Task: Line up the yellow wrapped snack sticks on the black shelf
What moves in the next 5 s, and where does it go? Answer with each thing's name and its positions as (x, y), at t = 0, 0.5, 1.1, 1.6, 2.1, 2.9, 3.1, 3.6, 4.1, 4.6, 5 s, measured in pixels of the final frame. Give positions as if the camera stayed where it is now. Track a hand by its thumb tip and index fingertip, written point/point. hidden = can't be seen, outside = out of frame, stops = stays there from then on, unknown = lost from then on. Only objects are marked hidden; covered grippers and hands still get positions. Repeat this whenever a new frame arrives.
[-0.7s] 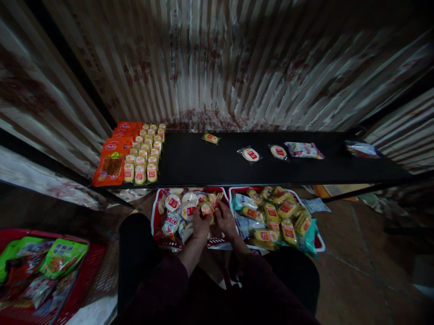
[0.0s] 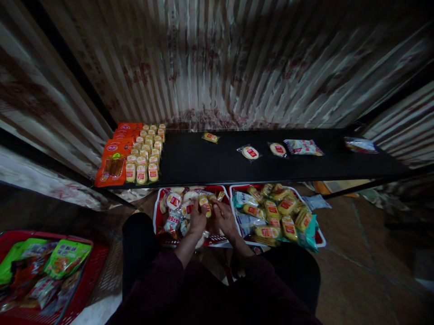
yellow wrapped snack stick: (205, 205) (206, 199) (206, 192) (202, 202) (197, 197) (194, 197) (193, 196) (195, 186) (196, 186) (197, 184) (199, 181)
left hand: (206, 206)/(201, 198) (206, 204)/(201, 193) (206, 196)/(203, 187) (201, 207)/(197, 196) (198, 202)/(196, 191) (193, 198)/(193, 189) (193, 196)/(193, 188) (192, 187)/(193, 179) (193, 186)/(195, 178) stops
right hand: (215, 207)/(212, 201) (212, 204)/(210, 197) (210, 197)/(209, 190) (206, 207)/(204, 198) (203, 199)/(202, 194) (199, 192)/(200, 189) (198, 189)/(200, 188) (200, 180)/(201, 179) (202, 175)/(202, 178) (202, 173)/(203, 176) (204, 170)/(204, 173)

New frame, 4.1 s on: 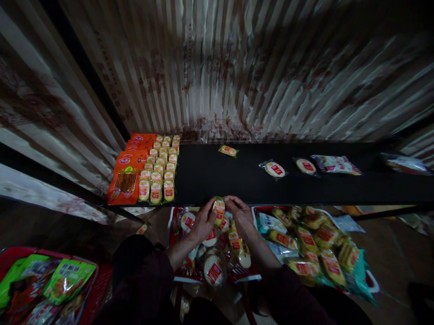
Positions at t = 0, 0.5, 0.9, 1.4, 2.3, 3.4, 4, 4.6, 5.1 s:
yellow wrapped snack stick: (218, 211) (220, 208) (221, 204) (217, 197) (208, 180) (203, 175) (200, 174) (199, 173) (198, 168)
left hand: (215, 210)/(215, 199) (216, 209)/(216, 198) (218, 208)/(216, 196) (215, 201)/(212, 189) (204, 189)/(203, 176) (204, 180)/(204, 175) (199, 176)/(200, 176) (198, 176)/(199, 175) (196, 176)/(195, 169)
right hand: (226, 200)/(225, 200) (226, 197)/(226, 199) (228, 193)/(227, 195) (227, 192)/(226, 184) (211, 188)/(212, 178) (211, 185)/(207, 175) (208, 185)/(206, 176) (205, 183)/(204, 175) (202, 177)/(204, 171)

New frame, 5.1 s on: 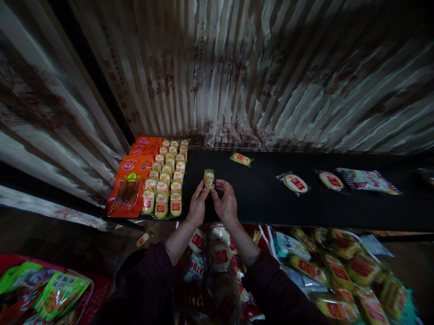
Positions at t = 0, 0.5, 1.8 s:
yellow wrapped snack stick: (209, 180) (205, 176) (194, 172)
left hand: (206, 189)/(204, 180) (201, 186)/(203, 177) (195, 181)/(189, 174)
right hand: (214, 190)/(215, 182) (205, 183)/(205, 178) (198, 180)/(199, 173)

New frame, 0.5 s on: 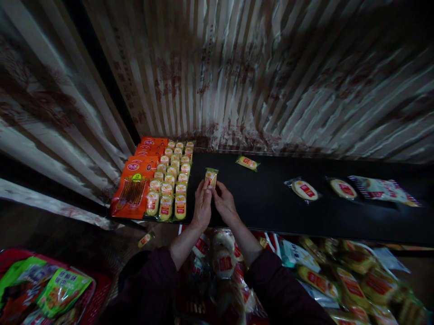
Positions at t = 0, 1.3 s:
yellow wrapped snack stick: (211, 179) (200, 175)
left hand: (207, 189)/(209, 180) (201, 184)/(195, 177)

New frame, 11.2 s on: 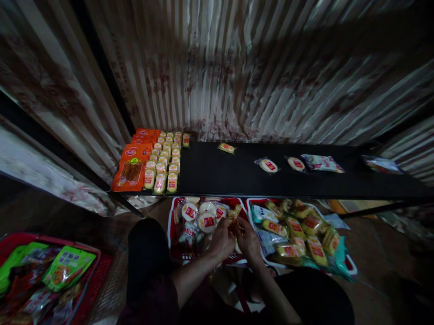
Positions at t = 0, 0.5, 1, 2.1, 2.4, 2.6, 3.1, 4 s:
yellow wrapped snack stick: (233, 218) (231, 222) (233, 220) (225, 204) (223, 204) (222, 203) (218, 199) (213, 193)
left hand: (231, 235)/(230, 218) (232, 237)/(233, 220) (230, 228)/(231, 213) (220, 209)/(222, 199) (221, 209)/(220, 200) (221, 207)/(219, 198) (219, 205)/(218, 197) (212, 196)/(211, 193)

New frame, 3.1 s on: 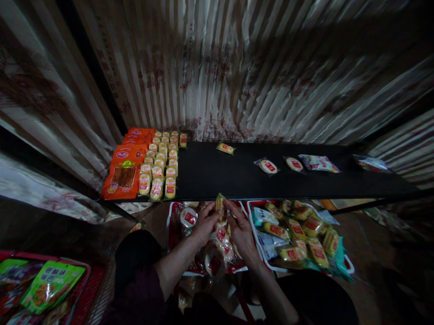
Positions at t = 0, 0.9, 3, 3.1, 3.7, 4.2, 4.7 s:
yellow wrapped snack stick: (220, 205) (215, 199) (186, 144) (186, 144) (183, 143) stops
left hand: (222, 212)/(220, 202) (215, 203)/(214, 199) (193, 155)/(191, 149) (192, 154)/(191, 149) (190, 151)/(190, 148) stops

